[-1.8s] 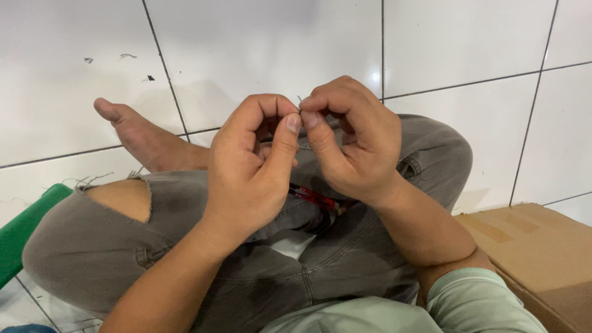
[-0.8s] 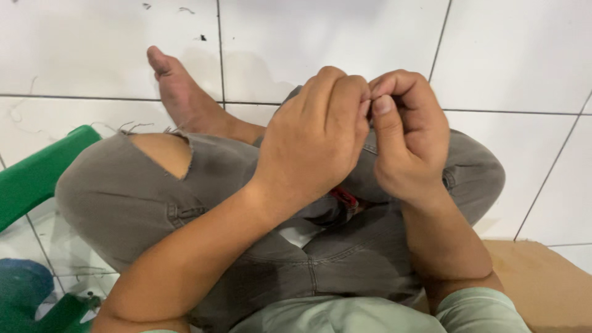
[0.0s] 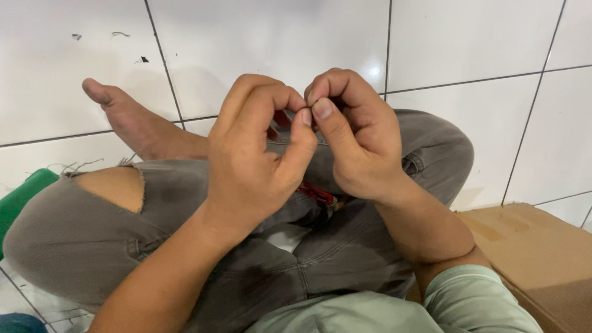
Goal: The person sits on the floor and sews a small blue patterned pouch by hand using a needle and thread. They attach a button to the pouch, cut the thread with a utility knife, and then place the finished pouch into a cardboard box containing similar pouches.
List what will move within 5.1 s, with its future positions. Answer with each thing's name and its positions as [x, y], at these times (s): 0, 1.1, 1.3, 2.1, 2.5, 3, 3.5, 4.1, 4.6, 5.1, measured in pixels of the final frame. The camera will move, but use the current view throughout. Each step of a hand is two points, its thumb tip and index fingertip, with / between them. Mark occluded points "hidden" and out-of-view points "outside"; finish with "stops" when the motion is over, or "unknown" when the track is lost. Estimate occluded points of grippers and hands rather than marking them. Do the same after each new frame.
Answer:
sewing needle with dark thread: [308, 105] [300, 108] [297, 105] [306, 95] [306, 92] [308, 104] [315, 105] [315, 105] [313, 114] [317, 113]
left hand: [307, 111]/[297, 110] [300, 113]/[289, 114] [298, 111]/[290, 108] [299, 103]/[299, 94] [304, 112]/[305, 109] [312, 124]/[306, 113] [305, 111]/[287, 95] [307, 112]/[310, 100] [305, 113]/[300, 104] [309, 117]/[301, 106]
right hand: [321, 106]/[311, 109] [310, 106]/[305, 111] [311, 104]/[305, 109] [317, 100]/[313, 94] [321, 99]/[327, 91] [314, 99]/[324, 99] [328, 104]/[321, 107] [326, 110]/[319, 116] [327, 122]/[323, 114] [320, 124]/[319, 116]

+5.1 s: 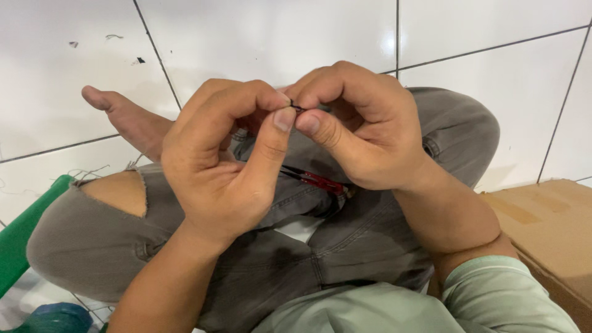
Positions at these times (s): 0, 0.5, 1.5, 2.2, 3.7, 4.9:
sewing needle with dark thread: [296, 107] [292, 94] [298, 96] [295, 102] [300, 86] hidden
left hand: [288, 112]/[278, 101] [284, 101]/[275, 98] [291, 104]/[280, 93] [285, 111]/[278, 98] [292, 111]/[301, 107] [307, 84]/[314, 82]
right hand: [300, 120]/[300, 110] [308, 91]/[308, 97] [305, 95]/[306, 101] [307, 106]/[307, 103] [328, 78]/[316, 67] outside

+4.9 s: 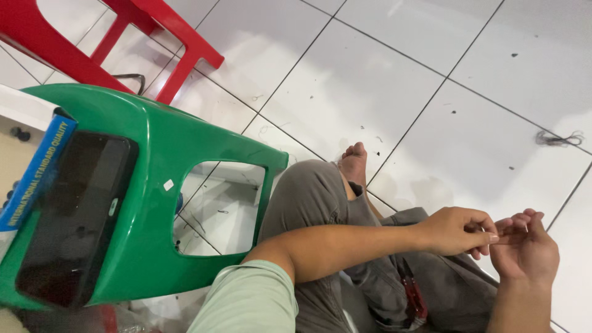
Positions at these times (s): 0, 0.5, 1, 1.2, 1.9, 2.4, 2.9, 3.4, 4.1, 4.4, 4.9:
sewing needle with dark thread: hidden [491, 224] hidden hidden hidden hidden hidden [495, 245] [486, 237] [492, 236] [491, 238]
blue patterned pouch: hidden hidden hidden hidden hidden hidden [487, 120] [305, 153] [307, 165] stops
left hand: [494, 237]/[493, 241] [479, 199]/[477, 203] [481, 208]/[470, 196] outside unknown
right hand: [545, 217]/[530, 214] [553, 223]/[540, 217] [576, 256]/[567, 250] outside/[591, 245] outside [431, 325]/[429, 313] [490, 213]/[484, 204] [510, 260]/[508, 254] [507, 251]/[504, 245] [512, 250]/[509, 245] [513, 248]/[510, 243]

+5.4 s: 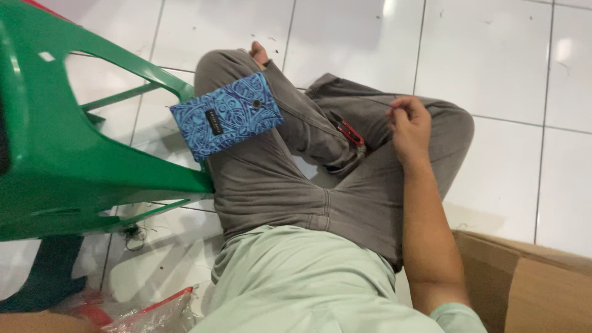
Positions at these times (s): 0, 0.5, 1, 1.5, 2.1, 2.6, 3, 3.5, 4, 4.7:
sewing needle with dark thread: [383, 103] [337, 158] [343, 179] [347, 198] [348, 204] [348, 205] [373, 186] [362, 183] [356, 192] [379, 182]
blue patterned pouch: [227, 116] [227, 116] [227, 116] [227, 116] [227, 116] [227, 116] [240, 136] [317, 181] [328, 210] [338, 211]
small black button: hidden [332, 178] [339, 191] [349, 215] [346, 220] [346, 220] [369, 199] [354, 200] [347, 206] [329, 189]
left hand: [83, 110]/[58, 112] [332, 186]/[321, 188] [344, 194]/[325, 199] [352, 219]/[320, 223] [347, 224]/[309, 226] [350, 223]/[312, 227] [291, 170]/[300, 130] [325, 188]/[319, 162] [338, 219]/[331, 195] [344, 211]/[343, 199]
right hand: [398, 108]/[397, 103] [342, 178]/[336, 176] [346, 193]/[342, 192] [358, 217]/[350, 216] [356, 226]/[351, 223] [354, 223]/[350, 223] [376, 200]/[372, 201] [364, 204]/[362, 205] [353, 211]/[353, 211] [355, 209]/[366, 193]

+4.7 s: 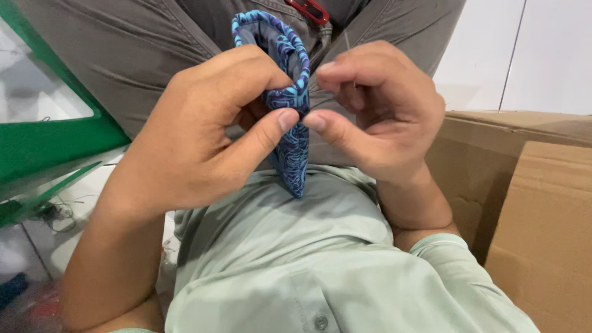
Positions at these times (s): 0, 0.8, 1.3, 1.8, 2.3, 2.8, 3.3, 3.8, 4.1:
sewing needle with dark thread: [348, 43] [313, 15] [327, 51] [339, 86] [330, 97] [319, 107] hidden hidden hidden
blue patterned pouch: [287, 102] [279, 99] [284, 86] [304, 56] [273, 102] [276, 102] [279, 103] [299, 105] [298, 99]
small black button: [260, 78] [214, 48] [263, 66] [302, 81] hidden hidden hidden hidden hidden
left hand: [294, 120]/[288, 97] [213, 55]/[209, 50] [296, 123]/[260, 50] [282, 133]/[295, 70] [296, 142]/[285, 83] [307, 127]/[282, 75] [339, 141]/[296, 80] [346, 142]/[301, 85] [346, 142]/[301, 85]
right hand: [312, 108]/[327, 73] [303, 74]/[303, 46] [306, 57]/[305, 31] [353, 70]/[359, 63] [317, 144]/[314, 151] [331, 108]/[329, 104] [342, 114]/[338, 105] [352, 125]/[349, 113] [355, 125]/[354, 110]

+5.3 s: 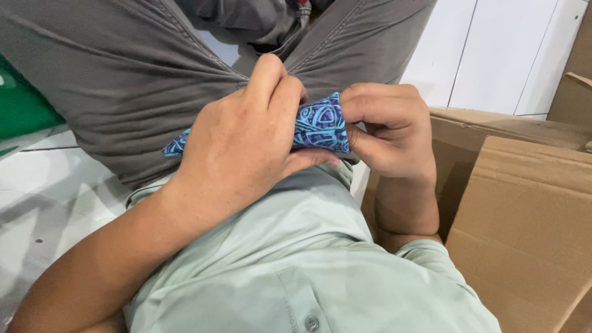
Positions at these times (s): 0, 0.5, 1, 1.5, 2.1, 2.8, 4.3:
left hand: [339, 167]/[293, 99] [320, 162]/[285, 109] [321, 158]/[286, 114] [319, 151]/[278, 114] [315, 150]/[272, 108] [317, 146]/[268, 114] [310, 144]/[266, 108]
right hand: [338, 129]/[330, 121] [342, 125]/[333, 115] [332, 128]/[329, 119] [329, 122]/[323, 113] [337, 115]/[331, 104] [337, 119]/[329, 107] [320, 118]/[319, 111]

